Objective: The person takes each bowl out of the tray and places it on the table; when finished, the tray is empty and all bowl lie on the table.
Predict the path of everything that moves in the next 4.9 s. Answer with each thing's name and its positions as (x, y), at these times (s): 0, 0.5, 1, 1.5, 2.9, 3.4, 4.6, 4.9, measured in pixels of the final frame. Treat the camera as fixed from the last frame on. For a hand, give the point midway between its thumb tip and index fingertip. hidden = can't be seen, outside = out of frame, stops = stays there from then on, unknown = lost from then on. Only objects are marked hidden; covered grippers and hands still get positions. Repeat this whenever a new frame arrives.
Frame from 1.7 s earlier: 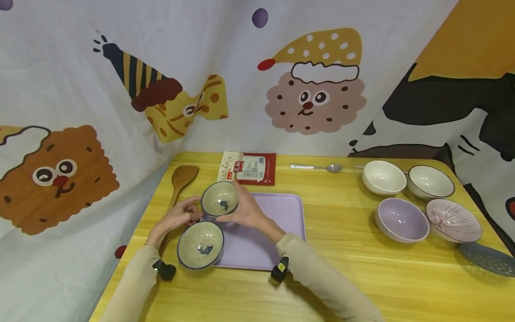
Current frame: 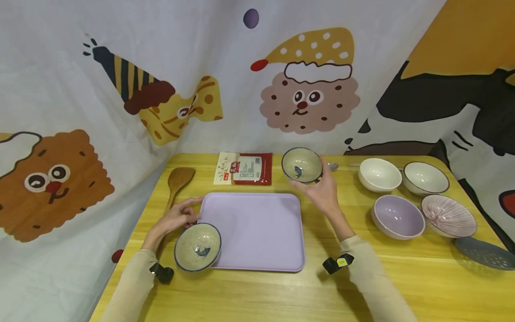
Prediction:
beige ceramic bowl with blue rim: (303, 167) (323, 170) (334, 173) stops
right hand: (307, 168) (328, 172) (337, 175) (343, 175) (295, 173) (246, 196) (202, 249) (201, 247)

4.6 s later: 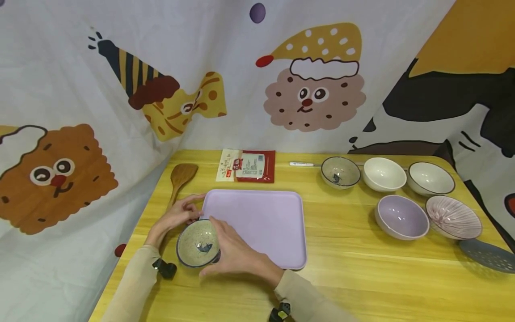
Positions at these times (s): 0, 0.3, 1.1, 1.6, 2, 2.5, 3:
beige ceramic bowl with blue rim: (199, 243) (199, 243) (209, 236) (229, 226) (253, 217) (286, 205) (319, 202)
right hand: (204, 245) (204, 243) (214, 237) (235, 227) (258, 218) (292, 208) (326, 205)

